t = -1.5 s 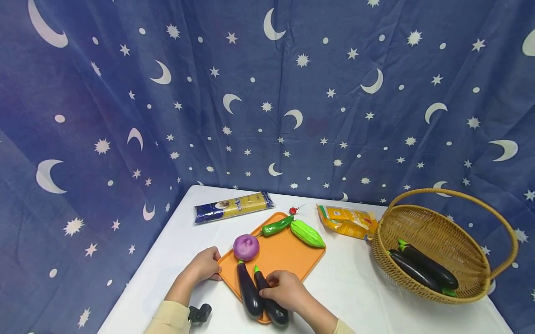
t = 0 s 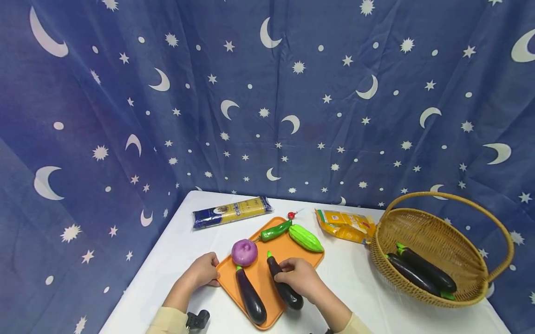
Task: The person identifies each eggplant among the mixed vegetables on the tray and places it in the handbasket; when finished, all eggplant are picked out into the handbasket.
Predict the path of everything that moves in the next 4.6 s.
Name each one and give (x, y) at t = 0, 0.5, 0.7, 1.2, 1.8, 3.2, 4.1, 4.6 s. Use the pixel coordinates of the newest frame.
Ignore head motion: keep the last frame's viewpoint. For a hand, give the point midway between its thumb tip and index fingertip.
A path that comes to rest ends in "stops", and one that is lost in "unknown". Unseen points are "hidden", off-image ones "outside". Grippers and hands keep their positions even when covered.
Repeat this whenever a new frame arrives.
dark purple eggplant with green stem: (285, 284) (290, 277) (292, 275) (298, 272) (306, 268) (333, 248) (349, 245) (365, 242)
right hand: (276, 273) (281, 266) (284, 264) (289, 260) (298, 254) (326, 236) (342, 230) (358, 227)

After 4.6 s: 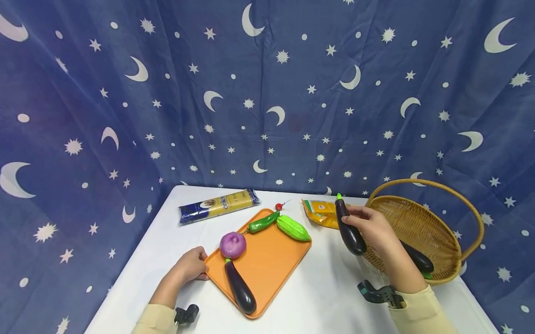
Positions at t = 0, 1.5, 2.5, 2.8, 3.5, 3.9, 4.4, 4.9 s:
dark purple eggplant with green stem: (349, 229) (391, 241) (408, 253) (414, 255) (415, 256) hidden hidden hidden
right hand: (343, 215) (386, 224) (403, 236) (407, 238) (408, 243) (414, 238) (409, 223) (386, 210)

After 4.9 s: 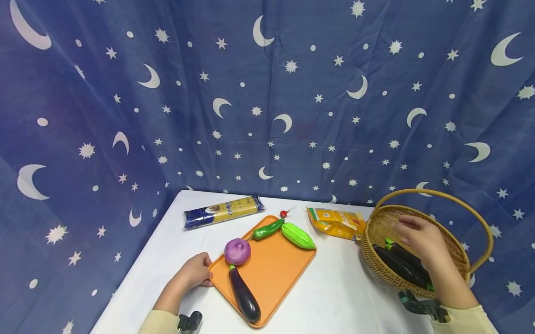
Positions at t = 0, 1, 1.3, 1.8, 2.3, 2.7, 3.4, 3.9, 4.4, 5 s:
right hand: (393, 219) (339, 211) (326, 213) (307, 217) (291, 222) (278, 230) (261, 249) (253, 264) (247, 274) (243, 285)

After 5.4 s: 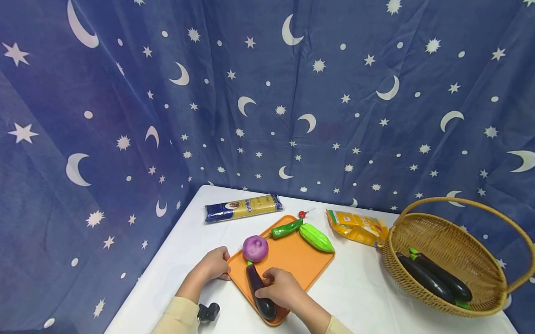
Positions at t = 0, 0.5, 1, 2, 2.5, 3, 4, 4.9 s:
dark purple eggplant with green stem: (261, 292) (261, 293) (261, 290) (273, 270) (282, 265) (290, 262) (308, 256) (326, 248)
right hand: (258, 285) (258, 290) (260, 287) (270, 268) (280, 262) (288, 259) (307, 252) (325, 245)

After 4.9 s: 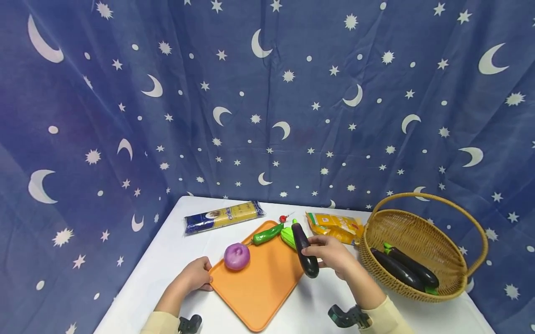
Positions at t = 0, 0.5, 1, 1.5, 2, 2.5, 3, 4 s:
dark purple eggplant with green stem: (305, 250) (312, 247) (320, 244) (328, 243) (341, 244) (352, 246) (366, 248) (403, 252)
right hand: (304, 247) (311, 245) (320, 242) (327, 240) (340, 241) (351, 242) (366, 244) (405, 248)

